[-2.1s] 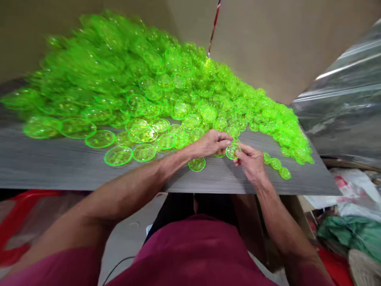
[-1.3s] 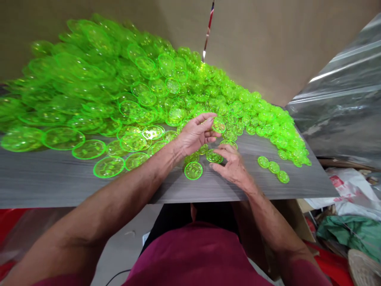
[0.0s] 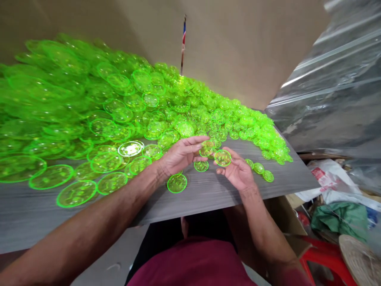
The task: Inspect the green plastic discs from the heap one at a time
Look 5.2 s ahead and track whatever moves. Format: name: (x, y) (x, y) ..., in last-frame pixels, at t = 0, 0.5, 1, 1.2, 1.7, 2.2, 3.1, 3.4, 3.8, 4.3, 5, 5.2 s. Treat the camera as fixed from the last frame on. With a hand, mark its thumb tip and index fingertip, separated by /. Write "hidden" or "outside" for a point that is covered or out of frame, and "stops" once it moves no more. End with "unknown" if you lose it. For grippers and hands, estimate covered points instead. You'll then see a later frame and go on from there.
translucent green plastic disc: (208, 148) (204, 148) (194, 133) (192, 132) (190, 131) (189, 130) (199, 143) (202, 145) (206, 146) stops
translucent green plastic disc: (223, 158) (223, 160) (215, 168) stops
translucent green plastic disc: hidden hidden (210, 153) (210, 153) (210, 153) (209, 152) (218, 137) (214, 136) (209, 138) (208, 140) stops
left hand: (205, 147)/(209, 139) (202, 144)/(207, 137) (190, 129)/(193, 121) (188, 127)/(191, 120) (186, 125)/(188, 120) (185, 124)/(187, 120) (197, 137)/(201, 133) (200, 141)/(203, 135) (205, 147)/(204, 137) (207, 148)/(205, 139) stops
right hand: (229, 160)/(222, 149) (223, 165)/(220, 156) (215, 171)/(210, 162) (210, 168)/(205, 159) (218, 156)/(213, 150) (210, 156)/(204, 154) (225, 140)/(218, 134) (216, 148)/(215, 135) (208, 153)/(207, 137) (207, 155)/(207, 140) stops

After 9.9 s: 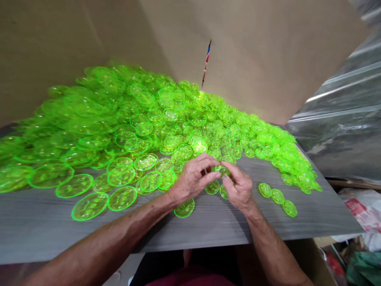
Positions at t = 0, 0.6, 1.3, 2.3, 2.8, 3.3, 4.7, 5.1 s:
translucent green plastic disc: (220, 170) (216, 176) (223, 173) (239, 190) hidden hidden hidden hidden
translucent green plastic disc: (221, 170) (217, 177) (226, 173) (240, 191) hidden hidden hidden hidden
left hand: (221, 173)/(222, 168) (220, 167)/(216, 171) (222, 177)/(226, 169) (217, 175)/(222, 169) (216, 193)/(218, 190) (216, 185)/(217, 183) (215, 185)/(217, 181) (217, 184)/(220, 180)
right hand: (224, 175)/(219, 162) (219, 183)/(214, 170) (221, 178)/(221, 169) (242, 187)/(239, 186) (238, 191)/(235, 189) (236, 181)/(230, 174) (239, 185)/(235, 165) (237, 184)/(234, 165)

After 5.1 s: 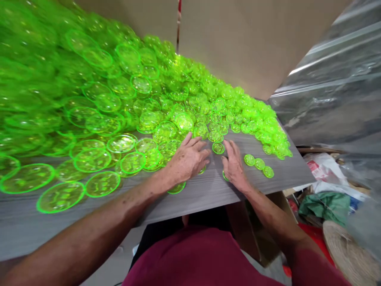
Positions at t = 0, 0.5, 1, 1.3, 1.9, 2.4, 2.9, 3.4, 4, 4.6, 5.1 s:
translucent green plastic disc: (226, 175) (227, 173) (224, 176) (221, 173) (219, 178) (239, 173) (248, 171) stops
translucent green plastic disc: hidden (227, 171) (224, 173) (221, 172) (223, 172) (239, 173) (248, 171) stops
translucent green plastic disc: (201, 169) (201, 169) (201, 169) (201, 169) (201, 169) (201, 169) (198, 169) (216, 165) (217, 165) (207, 146) (208, 150)
left hand: (205, 159)/(208, 155) (206, 160)/(210, 156) (218, 173)/(226, 161) (221, 173)/(222, 168) (223, 173)/(219, 177) (206, 144)/(207, 146) (189, 124)/(191, 135) (204, 145)/(209, 144) (214, 171)/(222, 154) (207, 146)/(203, 135) (211, 146)/(211, 140)
right hand: (224, 157)/(220, 140) (222, 173)/(224, 161) (224, 185)/(225, 168) (222, 183)/(223, 167) (221, 176)/(218, 169) (243, 178)/(237, 171) (197, 176)/(192, 158) (218, 170)/(219, 155) (220, 160)/(217, 158) (216, 152)/(221, 143) (215, 162)/(206, 148)

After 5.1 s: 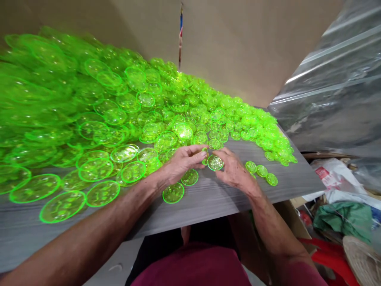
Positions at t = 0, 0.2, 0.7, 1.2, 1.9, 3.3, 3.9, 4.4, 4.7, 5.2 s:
translucent green plastic disc: (215, 162) (216, 160) (215, 153) (212, 154) (210, 155) (210, 153) (208, 156) (204, 161) (210, 155) (213, 156)
left hand: (210, 154)/(211, 148) (208, 155)/(211, 147) (208, 159)/(208, 143) (209, 162)/(209, 147) (210, 163)/(209, 149) (210, 159)/(205, 149) (211, 158)/(210, 155) (208, 147)/(207, 156) (210, 159)/(214, 152) (208, 154)/(211, 146)
right hand: (216, 171)/(207, 157) (212, 170)/(208, 151) (208, 165)/(212, 145) (204, 166)/(208, 146) (205, 165)/(208, 145) (212, 158)/(207, 147) (212, 160)/(204, 149) (209, 164)/(200, 157) (213, 159)/(208, 150) (214, 159)/(209, 155)

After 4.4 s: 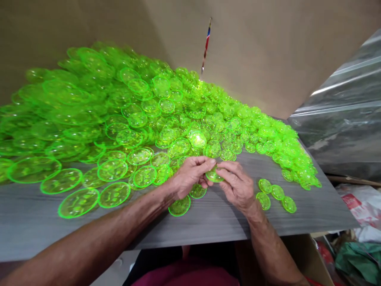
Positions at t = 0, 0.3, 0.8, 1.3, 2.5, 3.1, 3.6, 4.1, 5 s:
translucent green plastic disc: (214, 175) (221, 169) (224, 170) (233, 191) (234, 186) (249, 187) (263, 187) stops
translucent green plastic disc: (215, 175) (222, 169) (225, 170) (233, 191) (234, 186) (249, 187) (263, 187) stops
translucent green plastic disc: hidden hidden hidden hidden hidden hidden (224, 173) (226, 188) (226, 183)
left hand: (221, 162)/(218, 169) (222, 175)/(227, 167) (221, 169)/(224, 159) (216, 164)/(220, 157) (215, 163)/(219, 160) (208, 154)/(211, 151) (209, 153)/(212, 151) (222, 170)/(220, 173) (220, 168)/(223, 162)
right hand: (220, 180)/(212, 171) (225, 174)/(221, 165) (225, 174)/(221, 168) (248, 187)/(237, 180) (233, 191)/(226, 185) (253, 181)/(248, 174) (224, 179)/(218, 174) (225, 172)/(225, 172) (222, 192)/(224, 179)

